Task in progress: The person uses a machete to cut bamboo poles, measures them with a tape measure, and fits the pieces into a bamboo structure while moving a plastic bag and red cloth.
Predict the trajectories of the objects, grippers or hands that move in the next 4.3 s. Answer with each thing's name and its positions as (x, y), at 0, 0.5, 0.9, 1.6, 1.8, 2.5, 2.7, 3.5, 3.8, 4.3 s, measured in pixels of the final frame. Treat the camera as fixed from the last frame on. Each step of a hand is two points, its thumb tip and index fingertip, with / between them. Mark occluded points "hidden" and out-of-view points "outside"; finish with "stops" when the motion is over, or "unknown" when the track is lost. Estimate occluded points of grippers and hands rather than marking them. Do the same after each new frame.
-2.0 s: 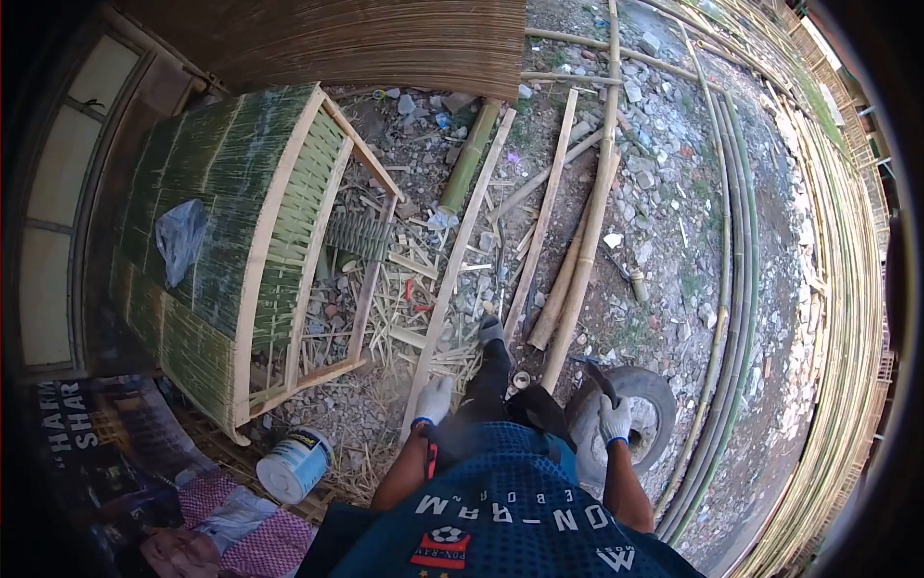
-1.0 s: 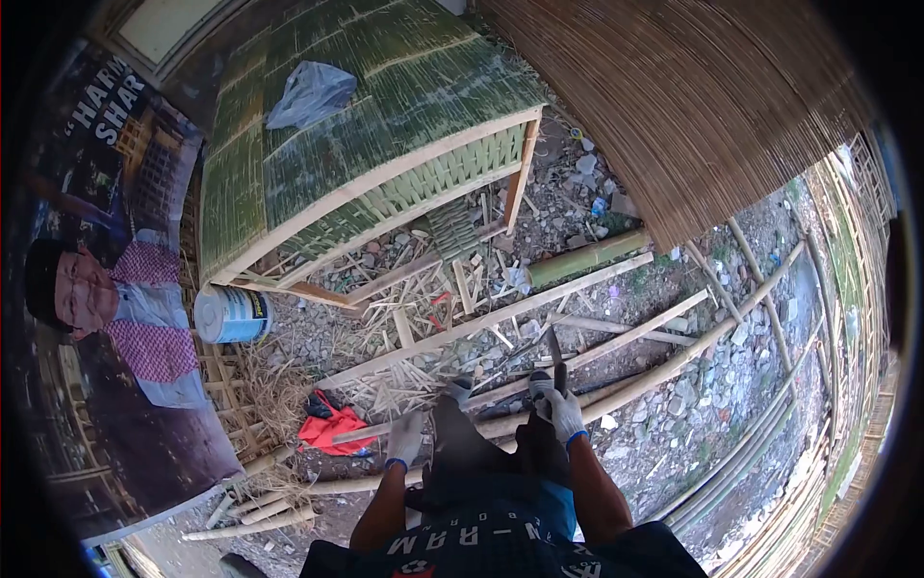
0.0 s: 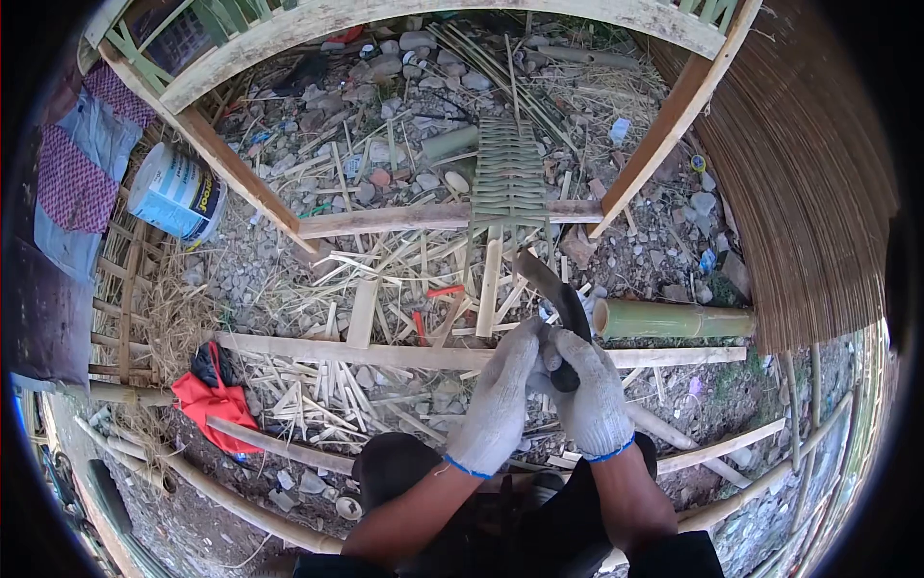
machete with black handle: (563, 303) (588, 314) (596, 314) (575, 326) (593, 330) (590, 358) (584, 369) (520, 419) (514, 421) (509, 418)
left hand: (527, 343)/(540, 323) (510, 308)/(519, 288) (495, 282)/(511, 272) (470, 276)/(487, 265) (469, 276)/(481, 266) (480, 288)/(489, 276) (483, 294)/(486, 281) (510, 311)/(513, 304) (512, 308)/(513, 316) (441, 335)/(449, 305)
right hand: (567, 335)/(556, 338) (581, 382)/(576, 372) (600, 355)/(590, 356) (585, 363)/(575, 365) (611, 357)/(598, 369) (611, 362)/(597, 362) (594, 375)/(581, 381) (526, 442)/(551, 425) (529, 444)/(545, 423) (525, 437)/(541, 421)

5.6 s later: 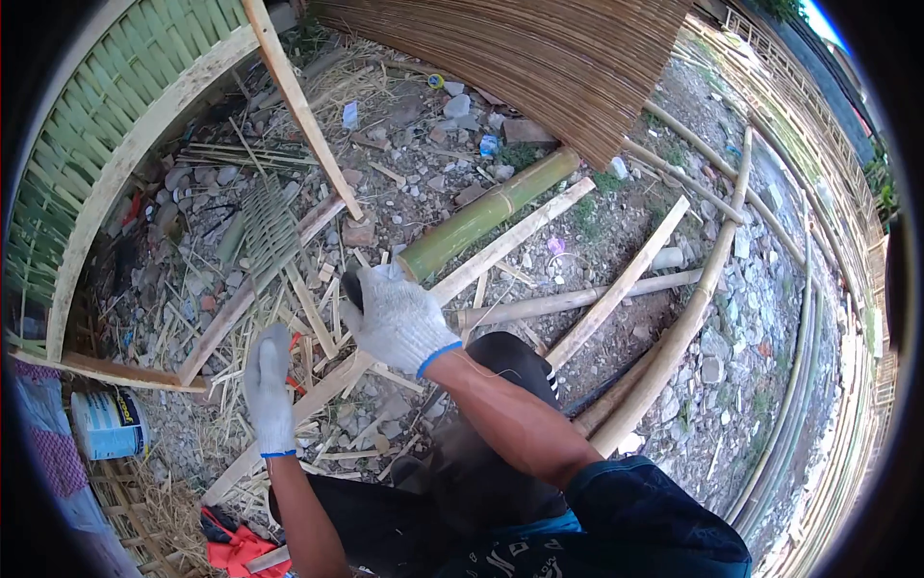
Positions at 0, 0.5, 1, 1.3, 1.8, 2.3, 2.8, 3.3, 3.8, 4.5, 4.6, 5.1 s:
machete with black handle: (351, 285) (380, 218) (328, 263) (270, 307) (196, 402) (209, 429) (228, 428) (236, 416) (243, 410) (187, 481) (173, 481) (144, 496)
black plastic bag: (218, 523) (218, 523) (218, 523) (218, 523) (218, 523) (218, 523) (218, 523) (215, 523) (217, 502) (212, 508) stops
left hand: (263, 342)/(270, 332) (323, 284)/(321, 274) (270, 365)/(264, 361) (220, 352)/(252, 340) (241, 491)/(251, 484) (251, 526)/(250, 528) (258, 553)/(262, 558) (214, 524)/(210, 535) (234, 495)/(216, 497) (345, 542)/(342, 535) outside/(357, 570) outside
right hand: (350, 304)/(370, 285) (366, 243)/(362, 240) (299, 293)/(307, 303) (263, 366)/(267, 366) (209, 417)/(222, 403) (223, 445)/(232, 422) (241, 437)/(244, 423) (249, 426)/(250, 410) (258, 416)/(257, 403) (190, 486)/(195, 475) (178, 490)/(185, 484) (158, 548)/(182, 546)

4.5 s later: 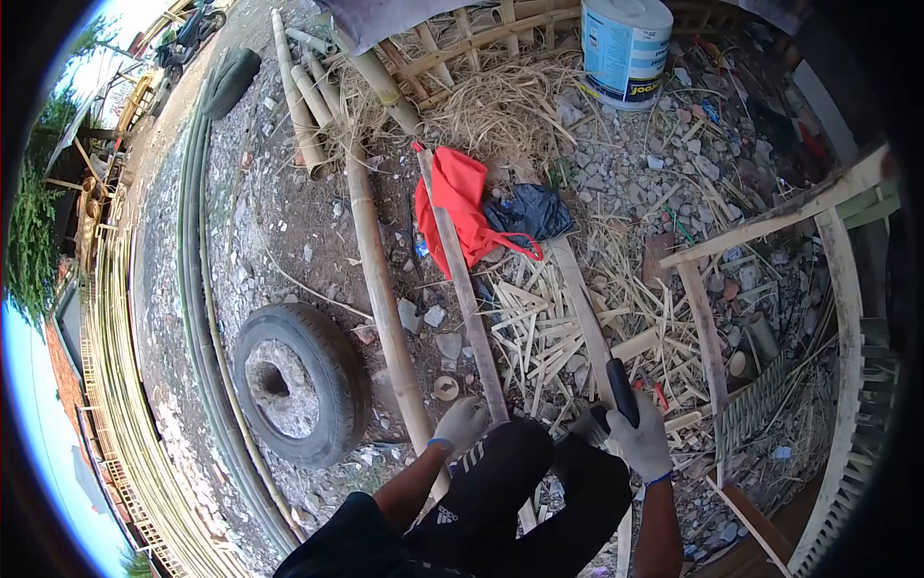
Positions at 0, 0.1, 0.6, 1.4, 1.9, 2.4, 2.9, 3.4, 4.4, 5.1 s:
machete with black handle: (616, 376) (629, 409) outside outside outside outside outside outside hidden hidden
left hand: (482, 419)/(486, 408) (456, 461)/(461, 454) (389, 538)/(390, 530) outside/(421, 557) outside outside outside outside unknown
right hand: (614, 413)/(619, 401) (621, 447)/(622, 444) outside outside outside outside outside outside unknown

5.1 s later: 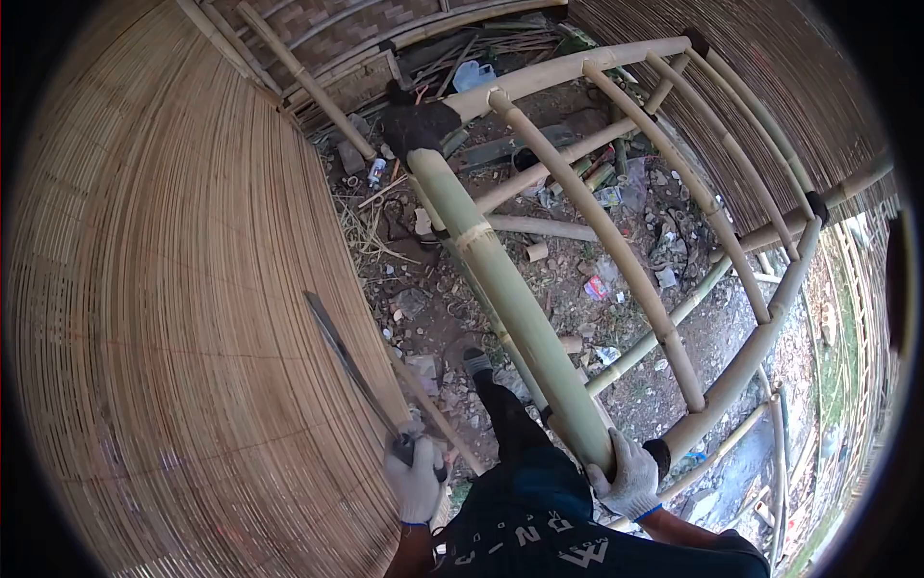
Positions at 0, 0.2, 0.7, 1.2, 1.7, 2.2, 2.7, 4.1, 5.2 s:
machete with black handle: (364, 383) (356, 282) (326, 102) (320, 58) (446, 63) (470, 88) (472, 86) (397, 75) (404, 77)
translucent white plastic bag: (472, 77) (472, 77) (472, 77) (472, 77) (472, 77) (472, 77) (472, 77) (489, 94) (511, 111)
left hand: (426, 442)/(424, 436) (410, 348)/(408, 339) (331, 131)/(331, 128) (320, 75)/(320, 78) (444, 77)/(443, 77) (466, 98)/(467, 97) (468, 94)/(467, 92) (397, 77)/(395, 76) (403, 77)/(401, 79)
right hand: (590, 469)/(616, 432) (591, 460)/(611, 430) (350, 103)/(371, 91) (382, 63)/(396, 66) (511, 148)/(517, 156) (536, 161)/(533, 161) (536, 142)/(537, 142) (494, 88)/(494, 93) (436, 86)/(446, 89)

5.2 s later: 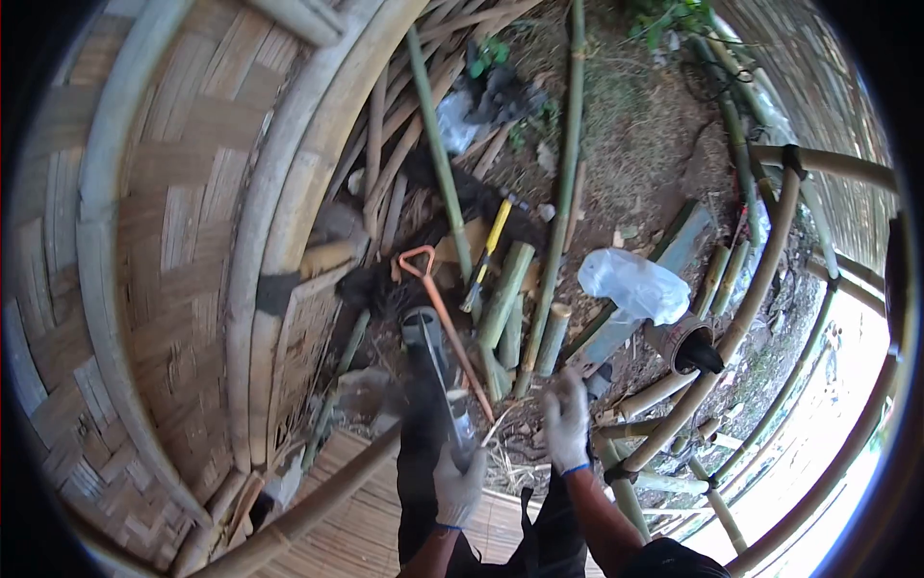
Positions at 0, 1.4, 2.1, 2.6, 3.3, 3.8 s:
machete with black handle: (449, 405) (592, 557) outside outside outside outside
left hand: (481, 450)/(473, 446) outside outside outside outside outside
right hand: (550, 398)/(564, 371) (576, 559)/(567, 551) outside outside outside outside

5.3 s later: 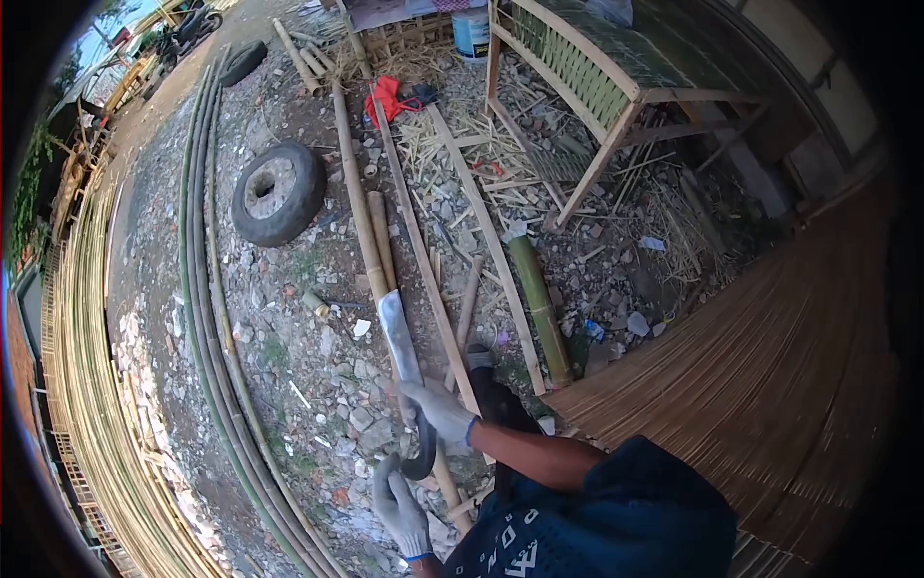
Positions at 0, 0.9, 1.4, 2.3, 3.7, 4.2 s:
machete with black handle: (407, 368) (536, 273) (320, 208) (308, 132) (319, 181) (319, 111)
left hand: (390, 475)/(391, 461) (370, 262)/(383, 263) (206, 224)/(219, 225) (220, 159)/(228, 163) (258, 93)/(266, 98) (263, 83)/(269, 88)
right hand: (401, 388)/(396, 394) (529, 266)/(515, 269) (306, 215)/(301, 227) (307, 127)/(302, 140) (323, 178)/(311, 185) (313, 115)/(311, 119)

